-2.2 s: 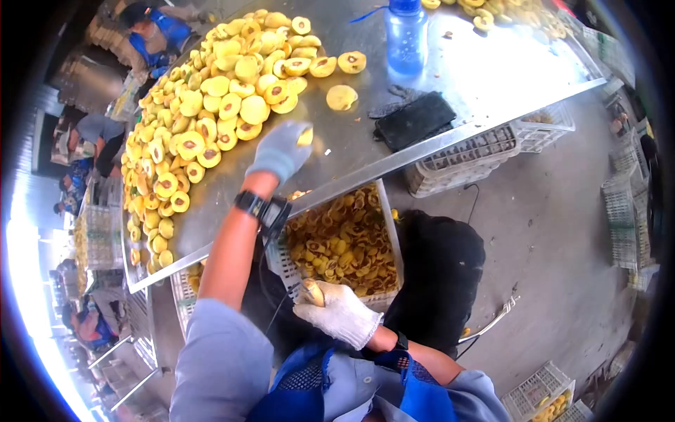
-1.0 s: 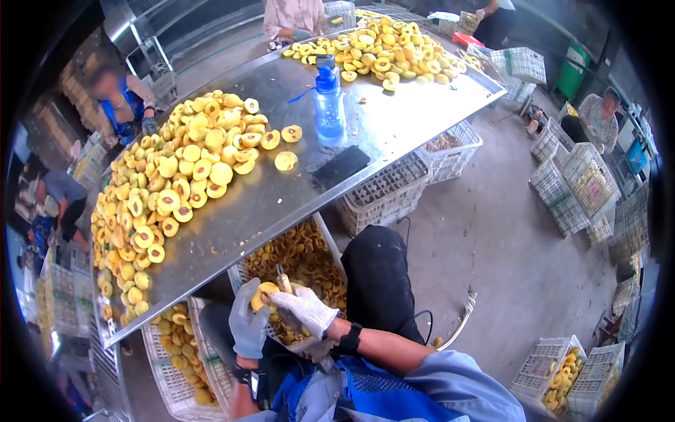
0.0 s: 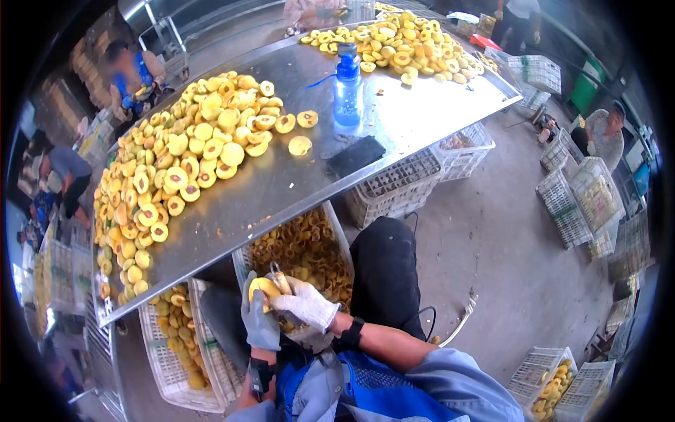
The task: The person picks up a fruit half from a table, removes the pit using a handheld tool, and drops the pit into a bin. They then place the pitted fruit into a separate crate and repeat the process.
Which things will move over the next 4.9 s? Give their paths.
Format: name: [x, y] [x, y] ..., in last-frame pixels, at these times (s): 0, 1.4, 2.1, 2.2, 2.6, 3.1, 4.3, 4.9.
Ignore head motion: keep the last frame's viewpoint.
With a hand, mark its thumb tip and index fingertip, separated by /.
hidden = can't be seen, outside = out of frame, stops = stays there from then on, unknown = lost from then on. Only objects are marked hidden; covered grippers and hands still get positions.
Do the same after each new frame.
wooden-handled pitting tool: [281, 281] [286, 276] [282, 282] [279, 288] [278, 290] [280, 300] [278, 310] [280, 315]
yellow peach half: [264, 291] [259, 292] [255, 286] [251, 285] [260, 285] [260, 289] [258, 294] [261, 300]
left hand: [257, 292]/[256, 275] [261, 294]/[252, 278] [260, 287]/[244, 270] [255, 286]/[240, 270] [277, 294]/[251, 269] [280, 293]/[255, 272] [274, 300]/[260, 279] [268, 298]/[271, 286]
right hand: [272, 300]/[268, 282] [272, 292]/[278, 282] [273, 296]/[277, 289] [274, 304]/[280, 295] [271, 309]/[276, 305] [271, 319]/[268, 315] [277, 330]/[271, 328] [281, 336]/[281, 333]

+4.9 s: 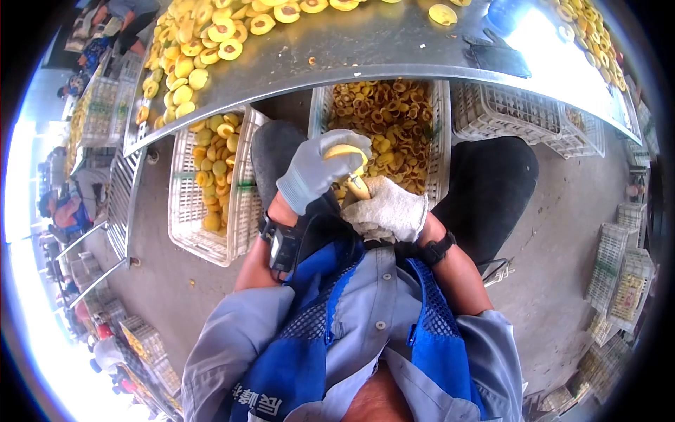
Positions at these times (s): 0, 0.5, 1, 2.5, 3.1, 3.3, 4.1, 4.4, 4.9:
wooden-handled pitting tool: [358, 187] [355, 187] [358, 174] [397, 143] [374, 164] [372, 166] [364, 183] [367, 171] [365, 177]
yellow peach half: [346, 158] [349, 159] [257, 141] hidden hidden hidden hidden hidden hidden
yellow peach half: [443, 15] [443, 15] [443, 15] [389, 114] [359, 148] [357, 149] [359, 152] [364, 142] [368, 157]
left hand: [359, 159]/[365, 146] [361, 158]/[371, 156] [252, 128]/[247, 116] [386, 83]/[398, 92] [363, 122]/[369, 123] [360, 122]/[367, 123] [373, 163]/[372, 144] [377, 133]/[379, 118] [376, 137]/[382, 146]
right hand: [347, 213]/[346, 210] [343, 219]/[347, 216] [344, 203]/[348, 205] [382, 155]/[392, 153] [371, 182]/[369, 181] [365, 186]/[366, 182] [357, 197]/[356, 196] [360, 191]/[356, 192] [358, 200]/[352, 197]

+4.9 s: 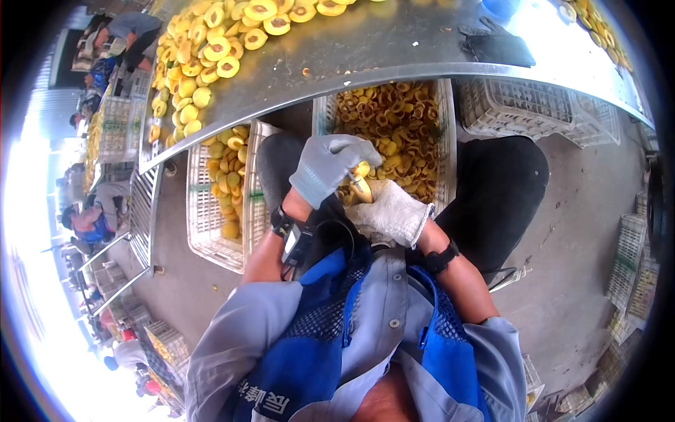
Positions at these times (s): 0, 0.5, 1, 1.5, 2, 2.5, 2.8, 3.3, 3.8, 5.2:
wooden-handled pitting tool: [361, 189] [357, 194] [356, 195] [356, 194] [351, 193] [348, 190] [347, 191] [363, 166] [396, 156] [357, 163]
yellow peach half: [360, 170] [357, 179] [354, 184] [354, 178] [347, 173] [340, 164] [259, 144] hidden hidden hidden
yellow peach half: outside outside outside outside outside outside outside outside outside [329, 141]
left hand: [364, 150]/[373, 158] [362, 160]/[371, 173] [363, 162]/[370, 174] [361, 160]/[369, 168] [353, 151]/[365, 162] [334, 138]/[351, 153] [259, 132]/[258, 125] [374, 21]/[370, 5] outside [328, 144]/[323, 122]
right hand: [353, 212]/[349, 209] [353, 222]/[352, 219] [351, 217]/[353, 216] [348, 218]/[351, 218] [341, 222]/[348, 219] [337, 220]/[344, 220] [338, 214]/[344, 216] [354, 184]/[365, 182] [388, 159]/[398, 167] [342, 178]/[347, 171]

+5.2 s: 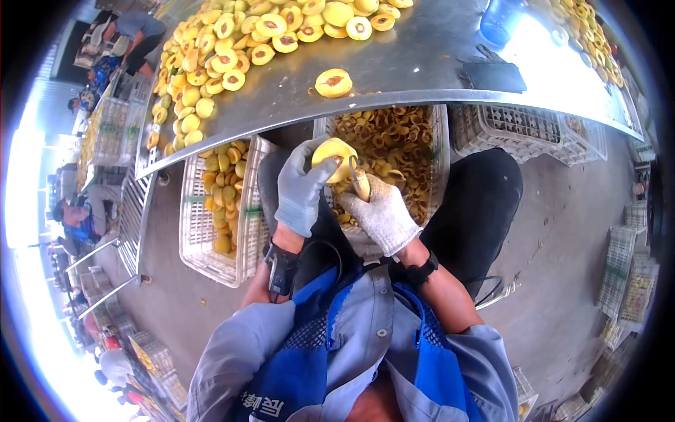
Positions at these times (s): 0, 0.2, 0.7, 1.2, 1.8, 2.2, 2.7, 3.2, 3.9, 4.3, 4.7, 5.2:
wooden-handled pitting tool: [360, 180] [354, 185] [349, 186] [352, 183] [338, 197] [339, 205] [332, 209] [331, 210] [328, 210] [329, 212] [326, 216] [345, 184]
yellow peach half: [334, 159] [333, 165] [308, 191] [311, 191] [319, 175] [319, 184] [322, 179] [324, 186] [322, 185] [328, 190] [319, 185] hidden
peach pit with yellow flesh: hidden hidden hidden hidden hidden hidden hidden hidden [310, 199] [312, 198] [314, 197] [347, 163]
left hand: [334, 162]/[329, 140] [332, 171]/[324, 146] [306, 191]/[308, 165] [309, 192]/[310, 171] [323, 182]/[303, 154] [332, 202]/[312, 163] [334, 185]/[328, 158] [327, 179]/[337, 164] [317, 173]/[337, 163] [320, 157]/[341, 174] [292, 153]/[319, 159] [222, 144]/[211, 138]
right hand: [346, 194]/[349, 188] [342, 197]/[347, 195] [326, 213]/[328, 201] [332, 206]/[334, 199] [324, 214]/[328, 214] [322, 230]/[328, 235] [319, 234]/[326, 236] [321, 243]/[327, 243] [318, 241]/[326, 242] [321, 244]/[331, 243] [316, 247]/[321, 248] [324, 210]/[327, 214]

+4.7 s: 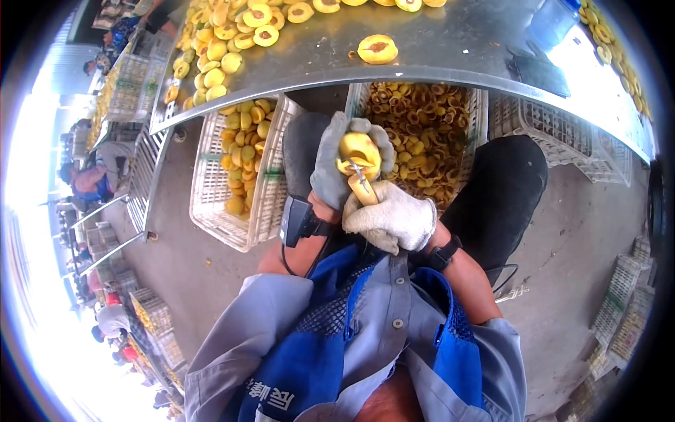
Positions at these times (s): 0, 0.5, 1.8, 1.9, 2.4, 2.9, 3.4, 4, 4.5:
wooden-handled pitting tool: [363, 189] [387, 157] [391, 154] [392, 156] [377, 168] [370, 183] [369, 182] [380, 180] [380, 153]
yellow peach half: [378, 50] [378, 50] [380, 127] [381, 128] [371, 142] [377, 155] [376, 155] [295, 122] hidden
peach pit with yellow flesh: [352, 167] [392, 134] hidden hidden hidden hidden hidden hidden hidden
left hand: [332, 115]/[363, 126] [249, 99]/[237, 92] [379, 135]/[368, 100] [379, 137]/[370, 102] [371, 158]/[376, 115] [371, 134]/[374, 127] [351, 126]/[383, 128] [260, 101]/[292, 93] [263, 43]/[248, 39]
right hand: [348, 223]/[352, 224] [362, 182]/[364, 187] [374, 170]/[379, 169] [376, 173]/[379, 173] [364, 194]/[371, 200] [361, 204]/[367, 208] [352, 215]/[361, 217] [358, 217]/[359, 219] [356, 174]/[356, 173]

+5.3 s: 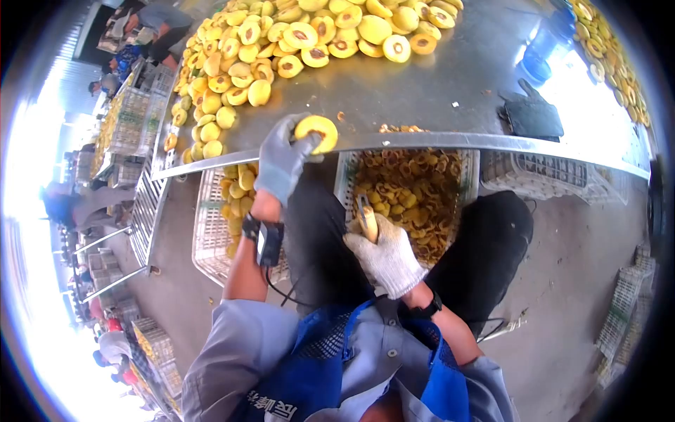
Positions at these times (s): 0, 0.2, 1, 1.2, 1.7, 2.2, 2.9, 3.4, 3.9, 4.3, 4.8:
wooden-handled pitting tool: [367, 220] [373, 219] [367, 244] [371, 255] [356, 259] [351, 262] [360, 237] [356, 229] [358, 235] [371, 234] [372, 236]
yellow peach half: [316, 134] [349, 180] [354, 219] [361, 220] [358, 246] [356, 256] hidden hidden hidden hidden hidden
yellow peach half: [227, 117] [227, 117] [227, 117] [227, 117] [227, 117] [227, 117] [227, 117] [234, 118] [323, 183] [344, 218] [342, 221]
peach pit with yellow flesh: hidden hidden hidden hidden hidden hidden [359, 214] [357, 208] [359, 216] [374, 214] [377, 214]
left hand: [320, 135]/[311, 115] [349, 184]/[341, 155] [369, 236]/[371, 188] [383, 239]/[374, 197] [373, 235]/[376, 235] [353, 225]/[369, 246] [226, 135]/[217, 125] [243, 118]/[229, 110] [305, 180]/[326, 151] [325, 226]/[344, 179] [327, 234]/[343, 181]
right hand: [348, 238]/[359, 227] [353, 237]/[364, 223] [346, 267]/[349, 265] [350, 280]/[351, 277] [342, 288]/[349, 287] [340, 297]/[346, 296] [339, 261]/[335, 255] [337, 248]/[335, 244] [343, 257]/[343, 252] [350, 258]/[354, 264] [350, 263]/[353, 267]

